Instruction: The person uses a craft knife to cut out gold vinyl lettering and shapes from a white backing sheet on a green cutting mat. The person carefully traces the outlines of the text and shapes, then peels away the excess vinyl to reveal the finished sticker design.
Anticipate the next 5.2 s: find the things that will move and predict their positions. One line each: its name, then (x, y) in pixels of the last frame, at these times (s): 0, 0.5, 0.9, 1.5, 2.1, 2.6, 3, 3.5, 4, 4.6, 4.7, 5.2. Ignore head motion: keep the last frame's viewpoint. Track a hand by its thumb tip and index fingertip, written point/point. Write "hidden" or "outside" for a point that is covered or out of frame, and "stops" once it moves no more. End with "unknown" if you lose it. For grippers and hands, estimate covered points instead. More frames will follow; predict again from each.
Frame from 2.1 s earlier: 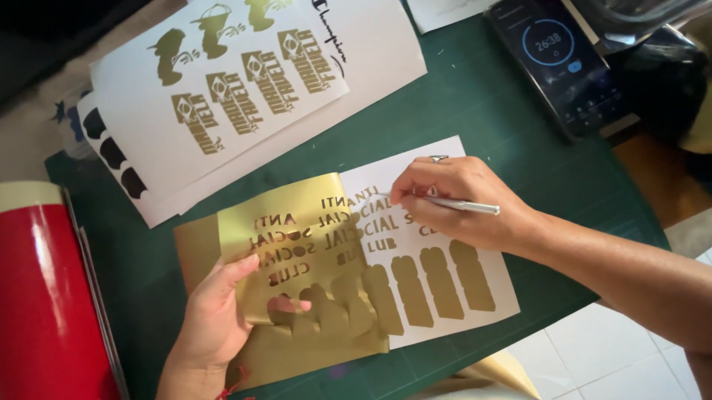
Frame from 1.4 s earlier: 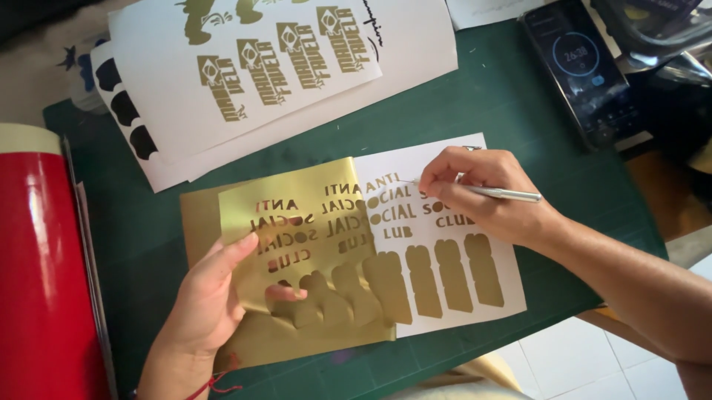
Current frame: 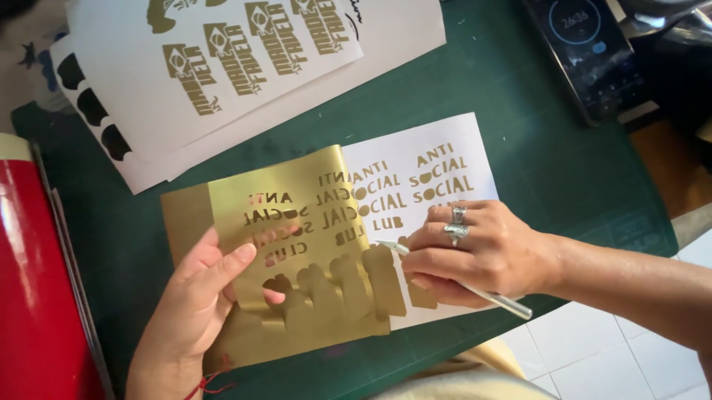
left hand: (252, 247)/(267, 206) (267, 256)/(270, 205) (267, 254)/(269, 205) (267, 254)/(270, 213) (266, 254)/(268, 210) (266, 255)/(268, 212) (263, 255)/(264, 211) (262, 253)/(265, 212) (265, 254)/(266, 212) (263, 255)/(268, 209) (261, 255)/(265, 207) (249, 255)/(256, 208)

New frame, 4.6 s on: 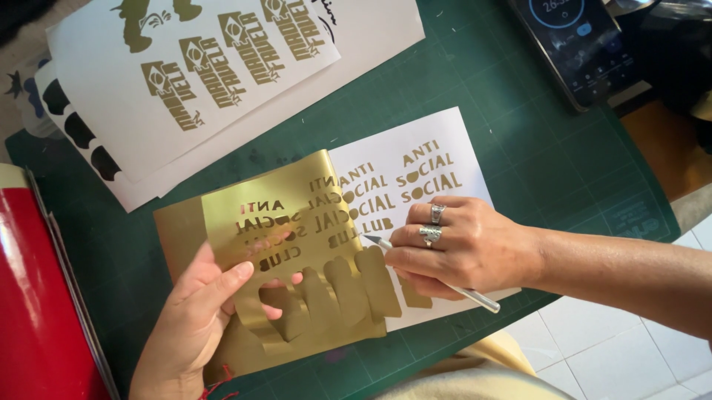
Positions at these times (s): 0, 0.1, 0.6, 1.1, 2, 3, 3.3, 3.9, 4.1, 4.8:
silver craft knife: (434, 274) (434, 275) (434, 273) (434, 274) (434, 273) (442, 224) (453, 219) (453, 216) (453, 216) (456, 237)
gold vinyl sheet with cut-out lettering: (290, 244) (288, 244) (283, 244) (281, 243) (281, 248) (281, 260) (291, 259) stops
left hand: (249, 264)/(254, 218) (247, 265)/(251, 216) (235, 266)/(241, 218) (232, 266)/(237, 215) (233, 268)/(234, 214) (232, 273)/(197, 198) (232, 278)/(216, 210) (224, 282)/(215, 211) (227, 286)/(216, 212) (232, 287)/(216, 212)
right hand: (395, 275)/(393, 257) (394, 275)/(394, 256) (393, 275)/(393, 255) (392, 275)/(394, 256) (394, 270)/(393, 255) (410, 252)/(410, 216) (427, 259)/(424, 207) (428, 256)/(423, 204) (427, 257)/(421, 203) (424, 264)/(414, 221)

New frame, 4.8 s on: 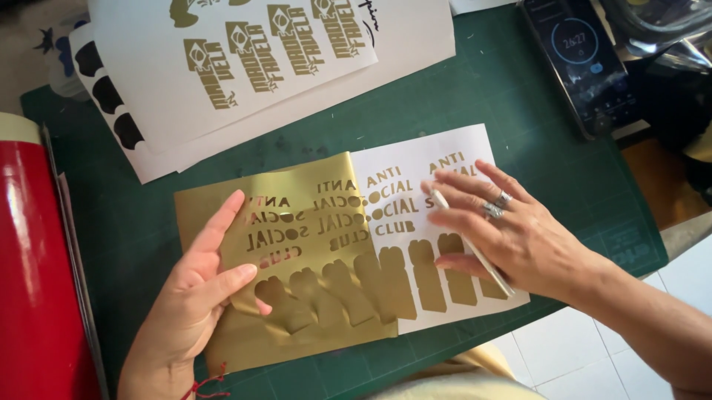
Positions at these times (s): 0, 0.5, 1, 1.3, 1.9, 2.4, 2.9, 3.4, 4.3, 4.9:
silver craft knife: (472, 242) (428, 262) (425, 261) (427, 262) (424, 246) (423, 246) (424, 247) (422, 247) (424, 251) (426, 251)
right hand: (437, 266)/(435, 224) (406, 262)/(403, 247) (405, 259)/(401, 249) (404, 265)/(402, 249) (399, 250)/(400, 234) (401, 249)/(400, 234) (401, 247)/(401, 235) (402, 250)/(401, 240) (404, 257)/(396, 240) (404, 248)/(397, 239)

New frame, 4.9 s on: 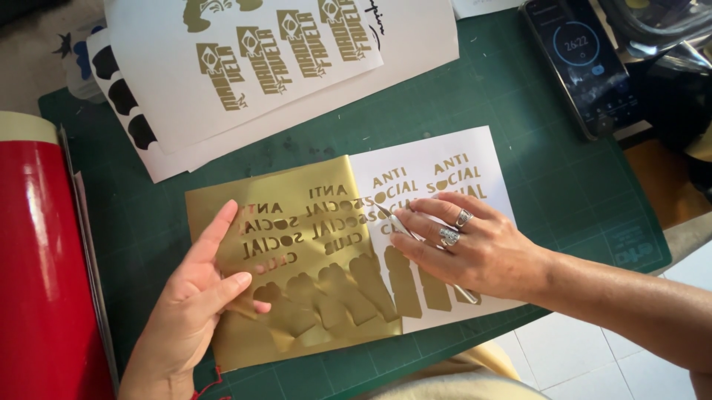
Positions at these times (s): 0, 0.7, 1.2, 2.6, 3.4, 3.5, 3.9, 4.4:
silver craft knife: (426, 252) (446, 244) (465, 275) (474, 268) (475, 271) (479, 273) (476, 234) (430, 231)
gold vinyl sheet with cut-out lettering: (305, 252) (304, 250) (306, 244) (300, 249) (297, 254) (297, 255) (295, 260) (291, 267)
left hand: (248, 277)/(235, 204) (248, 276)/(230, 203) (259, 284)/(233, 196) (238, 271)/(225, 197) (230, 274)/(218, 200) (229, 274)/(221, 202) (226, 277)/(220, 205) (221, 287)/(215, 207)
right hand: (405, 250)/(398, 240) (414, 240)/(408, 227) (432, 299)/(432, 266) (441, 300)/(447, 252) (447, 298)/(443, 251) (454, 292)/(448, 248) (489, 247)/(442, 207) (485, 231)/(429, 200)

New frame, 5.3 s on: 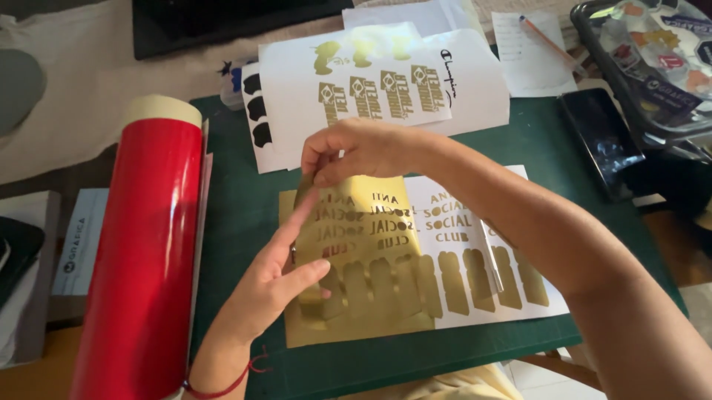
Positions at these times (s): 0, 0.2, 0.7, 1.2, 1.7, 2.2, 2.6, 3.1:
gold vinyl sheet with cut-out lettering: (356, 247) (355, 244) (354, 237) (352, 234) (356, 230) (363, 233) (368, 240) (372, 242)
left hand: (325, 260)/(318, 189) (317, 263)/(316, 195) (320, 314)/(315, 257) (301, 324)/(295, 297) (297, 310)/(301, 297) (303, 317)/(304, 292) (311, 324)/(325, 306) (362, 326)/(369, 303)
right hand: (317, 182)/(309, 181) (316, 176)/(309, 177) (320, 161)/(311, 166) (322, 161)/(317, 161) (348, 151)/(343, 156) (354, 157)/(348, 167) (334, 148)/(350, 185) (360, 172)/(342, 179)

